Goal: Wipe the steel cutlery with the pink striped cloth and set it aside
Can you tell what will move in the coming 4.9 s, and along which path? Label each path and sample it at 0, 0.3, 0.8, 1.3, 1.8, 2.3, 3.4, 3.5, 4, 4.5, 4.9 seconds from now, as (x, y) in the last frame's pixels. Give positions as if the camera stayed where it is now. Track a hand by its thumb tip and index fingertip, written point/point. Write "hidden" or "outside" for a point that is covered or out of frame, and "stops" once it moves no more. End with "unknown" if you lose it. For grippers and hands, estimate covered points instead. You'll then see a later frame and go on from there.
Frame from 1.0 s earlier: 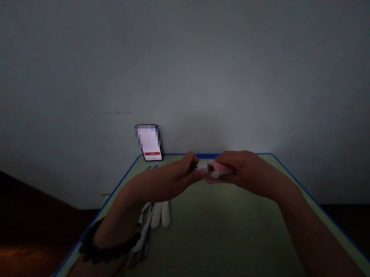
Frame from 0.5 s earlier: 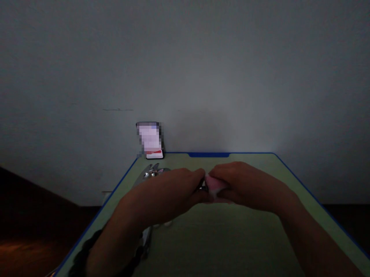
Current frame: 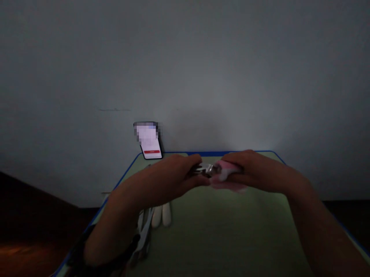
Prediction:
pink striped cloth: (228, 175) (234, 177) (233, 189) (217, 173) (215, 168) (228, 164) (226, 174) (223, 179) (234, 173) (230, 181) (229, 175)
white-handled fork: (216, 169) (218, 166) (214, 168) (207, 158) (204, 162) (214, 157) (214, 165) (210, 168) (214, 165) (209, 167) (216, 155)
left hand: (209, 180)/(198, 179) (207, 176)/(197, 173) (222, 174)/(215, 177) (207, 150)/(204, 149) (209, 165)/(206, 161) (203, 166)/(201, 153) (206, 174)/(207, 163) (205, 177)/(210, 167) (203, 173)/(196, 178) (206, 174)/(209, 167) (203, 159)/(206, 139)
right hand: (224, 181)/(225, 178) (226, 178)/(229, 176) (221, 184)/(219, 180) (211, 169)/(214, 168) (209, 171)/(212, 165) (219, 169)/(221, 160) (217, 177)/(223, 172) (216, 179)/(220, 175) (226, 174)/(221, 166) (220, 180)/(220, 177) (224, 169)/(223, 171)

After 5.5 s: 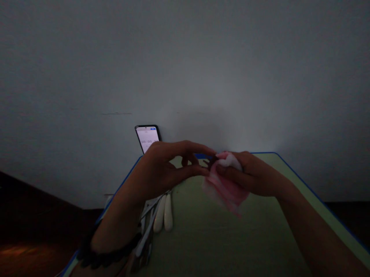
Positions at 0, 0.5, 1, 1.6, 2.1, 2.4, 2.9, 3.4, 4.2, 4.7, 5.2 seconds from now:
pink striped cloth: (225, 181) (226, 181) (229, 181) (227, 181) (225, 184) (234, 185) (232, 194) (225, 191) (223, 182) (227, 183) (227, 176)
white-handled fork: (215, 162) (217, 165) (217, 165) (214, 165) (211, 168) (205, 166) (212, 173) (208, 172) (208, 166) (209, 166) (205, 160)
left hand: (206, 173)/(211, 153) (213, 175)/(219, 158) (200, 172)/(205, 155) (207, 176)/(210, 163) (212, 175)/(204, 188) (188, 164)/(176, 182) (200, 168)/(186, 187) (200, 169)/(183, 186) (197, 162)/(181, 180) (195, 160)/(179, 180) (191, 155)/(178, 174)
right hand: (219, 174)/(216, 175) (218, 172)/(219, 176) (219, 178)/(217, 177) (215, 176)/(215, 175) (212, 179)/(217, 179) (222, 186)/(219, 181) (217, 189)/(223, 189) (212, 185)/(213, 185) (213, 180)/(218, 178) (214, 182)/(221, 178) (217, 176)/(221, 174)

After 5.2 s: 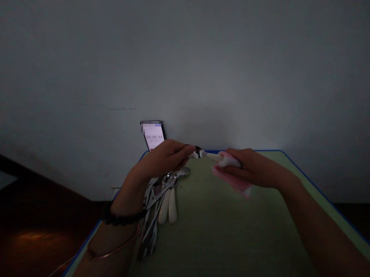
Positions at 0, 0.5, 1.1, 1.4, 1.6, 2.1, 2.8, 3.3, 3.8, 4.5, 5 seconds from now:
pink striped cloth: (231, 172) (223, 180) (232, 173) (227, 171) (224, 171) (235, 164) (221, 171) (222, 171) (219, 173) (225, 168) (218, 173)
white-handled fork: (210, 155) (210, 165) (207, 156) (209, 143) (209, 144) (214, 168) (223, 175) (223, 187) (222, 188) (228, 186) (221, 179)
left hand: (195, 150)/(183, 168) (210, 162)/(195, 181) (191, 149)/(179, 166) (205, 141)/(204, 148) (212, 143)/(212, 147) (214, 158)/(218, 168) (226, 184)/(227, 191) (228, 190)/(231, 198) (228, 191)/(230, 195) (231, 196)/(234, 204) (226, 188)/(227, 199)
right hand: (222, 171)/(225, 169) (215, 176)/(218, 174) (222, 171)/(225, 167) (217, 166)/(221, 166) (216, 162)/(215, 161) (247, 154)/(228, 156) (232, 164)/(223, 170) (229, 164)/(224, 172) (223, 166)/(218, 171) (232, 161)/(225, 171) (223, 168)/(217, 175)

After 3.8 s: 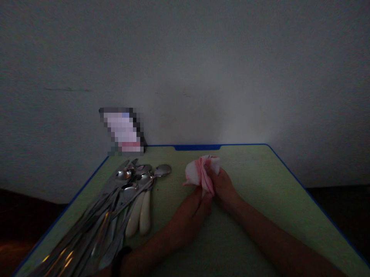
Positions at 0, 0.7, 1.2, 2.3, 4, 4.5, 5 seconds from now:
pink striped cloth: (202, 172) (209, 167) (200, 172) (212, 164) (200, 164) (200, 167) (204, 168)
white-handled fork: (204, 191) (212, 188) (204, 179) (215, 185) (201, 181) (206, 187) (208, 188)
left hand: (211, 195)/(214, 197) (214, 201)/(217, 208) (209, 190)/(211, 201) (216, 205)/(214, 218) (207, 186)/(206, 199) (211, 194)/(211, 207) (213, 195)/(215, 205)
right hand: (207, 165)/(201, 169) (217, 158)/(209, 169) (206, 167)/(200, 174) (223, 158)/(218, 169) (215, 158)/(207, 161) (210, 162)/(204, 163) (208, 166)/(203, 163)

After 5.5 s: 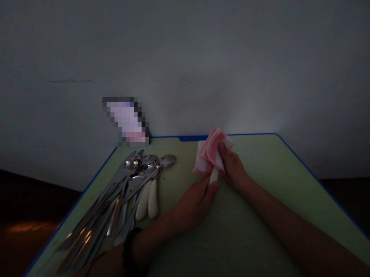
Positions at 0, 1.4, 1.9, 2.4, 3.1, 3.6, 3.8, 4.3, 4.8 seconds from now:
pink striped cloth: (212, 152) (216, 145) (198, 162) (199, 164) stops
white-handled fork: hidden (206, 158) (204, 158) (230, 166) (280, 143) (283, 145) (284, 147) (286, 151) (286, 151)
right hand: (221, 146)/(215, 158) (220, 147)/(217, 149) (215, 168)/(213, 178) (230, 168)/(224, 173) (279, 147)/(281, 144) (283, 148)/(287, 146) (282, 149)/(291, 142) (210, 172)/(210, 160) (202, 174)/(201, 164)

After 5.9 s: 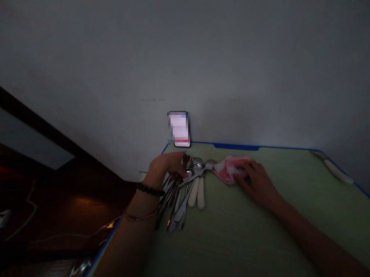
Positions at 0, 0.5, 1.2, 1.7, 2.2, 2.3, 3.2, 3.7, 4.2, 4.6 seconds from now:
pink striped cloth: (231, 169) (232, 169) (231, 169) (231, 169) (242, 165) (245, 162) (263, 160) (257, 163) (262, 175) (258, 175)
white-handled fork: (201, 185) (201, 185) (201, 185) (201, 185) (218, 179) (225, 182) (238, 173) (239, 167) (245, 169) (248, 169)
white-handled fork: (195, 185) (195, 185) (195, 185) (192, 180) (204, 184) stops
left hand: (186, 177)/(188, 164) (192, 173)/(190, 164) (209, 188)/(201, 186) (201, 175)/(196, 179) (226, 179)/(215, 182) (233, 182)/(223, 186) (238, 178)/(234, 173) (237, 172)/(236, 167) (244, 174)/(243, 169) (246, 175)/(245, 170)
right hand: (237, 177)/(237, 168) (238, 176)/(236, 167) (237, 177)/(236, 168) (238, 177)/(237, 168) (251, 170)/(250, 168) (258, 165)/(256, 164) (276, 153)/(265, 153) (275, 155)/(268, 154) (266, 158)/(257, 161) (260, 165)/(255, 161)

